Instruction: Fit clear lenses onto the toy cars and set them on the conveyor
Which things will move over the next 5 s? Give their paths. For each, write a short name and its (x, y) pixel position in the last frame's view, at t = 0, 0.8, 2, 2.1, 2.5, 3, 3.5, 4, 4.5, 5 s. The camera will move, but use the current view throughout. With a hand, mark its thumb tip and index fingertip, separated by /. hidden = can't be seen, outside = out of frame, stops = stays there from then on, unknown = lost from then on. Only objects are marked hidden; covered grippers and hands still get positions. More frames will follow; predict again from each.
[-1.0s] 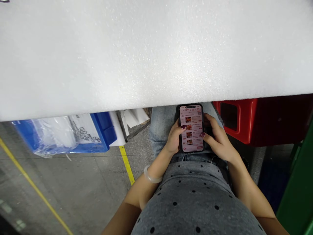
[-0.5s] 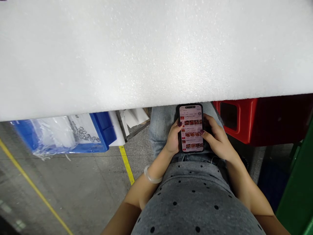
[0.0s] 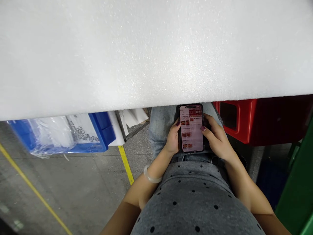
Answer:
left hand: (181, 122)/(189, 121) (182, 122)/(189, 119) (182, 122)/(189, 120) (182, 123)/(189, 121) (186, 128)/(189, 118) (192, 151)/(190, 118) (189, 144)/(188, 116) (184, 127)/(188, 111) (184, 126)/(186, 110) (185, 132)/(186, 110)
right hand: (200, 127)/(198, 115) (203, 126)/(201, 109) (201, 126)/(198, 109) (201, 125)/(198, 109) (206, 119)/(197, 110) (196, 129)/(201, 103) (202, 124)/(201, 103) (201, 115)/(200, 103) (205, 103)/(199, 107) (205, 107)/(195, 103)

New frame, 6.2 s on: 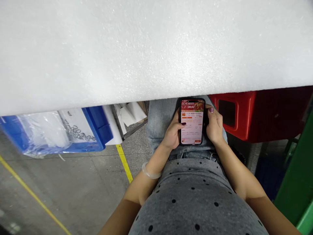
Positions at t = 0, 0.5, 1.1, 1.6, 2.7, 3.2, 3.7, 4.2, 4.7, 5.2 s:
left hand: (186, 124)/(187, 108) (189, 122)/(188, 108) (179, 117)/(190, 113) (179, 116)/(189, 113) (179, 116)/(188, 113) (179, 116)/(190, 113) (188, 127)/(187, 111) (187, 126)/(188, 110) (189, 123)/(188, 110) (185, 124)/(188, 112)
right hand: (210, 107)/(196, 107) (210, 106)/(196, 107) (194, 116)/(194, 105) (189, 123)/(193, 102) (199, 122)/(198, 103) (195, 132)/(199, 104) (200, 127)/(198, 107) (199, 126)/(196, 108) (197, 120)/(195, 111) (201, 119)/(196, 112)

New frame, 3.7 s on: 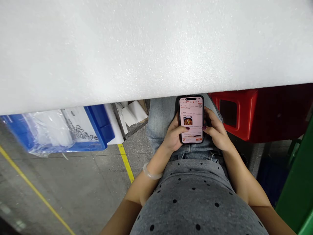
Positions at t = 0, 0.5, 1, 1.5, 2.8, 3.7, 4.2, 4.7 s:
left hand: (189, 126)/(188, 110) (188, 126)/(188, 110) (189, 123)/(189, 110) (185, 124)/(189, 111) (188, 124)/(188, 110) (188, 133)/(189, 110) (188, 123)/(188, 110) (188, 127)/(189, 110)
right hand: (201, 126)/(198, 106) (199, 126)/(196, 107) (198, 120)/(196, 110) (202, 118)/(196, 111) stops

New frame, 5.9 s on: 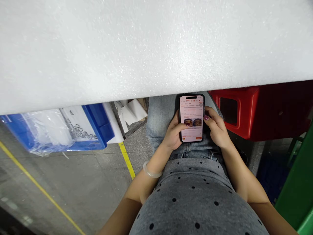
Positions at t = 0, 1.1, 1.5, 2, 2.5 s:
left hand: (189, 124)/(188, 108) (189, 125)/(188, 108) (188, 128)/(188, 108) (188, 125)/(188, 109) (188, 132)/(187, 107)

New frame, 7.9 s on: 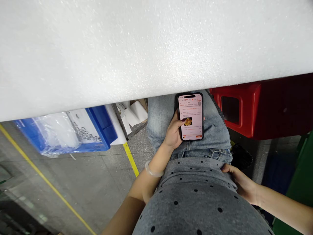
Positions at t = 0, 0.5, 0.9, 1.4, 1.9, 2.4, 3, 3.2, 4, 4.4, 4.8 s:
left hand: (187, 119)/(190, 104) (183, 120)/(189, 103) (192, 123)/(189, 107) (180, 122)/(186, 107) (193, 142)/(185, 105) (192, 135)/(185, 103) (188, 118)/(191, 101) (189, 119)/(190, 102) (187, 123)/(189, 102) (196, 124)/(192, 105) (189, 128)/(190, 103)

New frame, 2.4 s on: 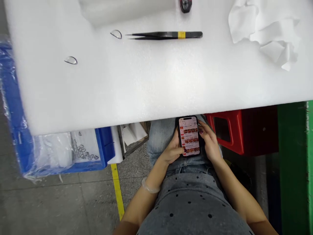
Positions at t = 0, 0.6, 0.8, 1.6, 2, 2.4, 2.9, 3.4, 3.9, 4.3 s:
left hand: (189, 148)/(182, 122) (186, 134)/(187, 121) (186, 135)/(187, 122) (184, 139)/(186, 121) (192, 139)/(188, 123) (186, 143)/(186, 122) (187, 143)/(187, 123) (187, 140)/(186, 121) stops
right hand: (199, 130)/(195, 119) (200, 138)/(199, 127) (200, 138)/(199, 127) (198, 138)/(199, 126) (199, 137)/(199, 127) (200, 137)/(199, 127) (195, 149)/(199, 126) (198, 141)/(199, 127) stops

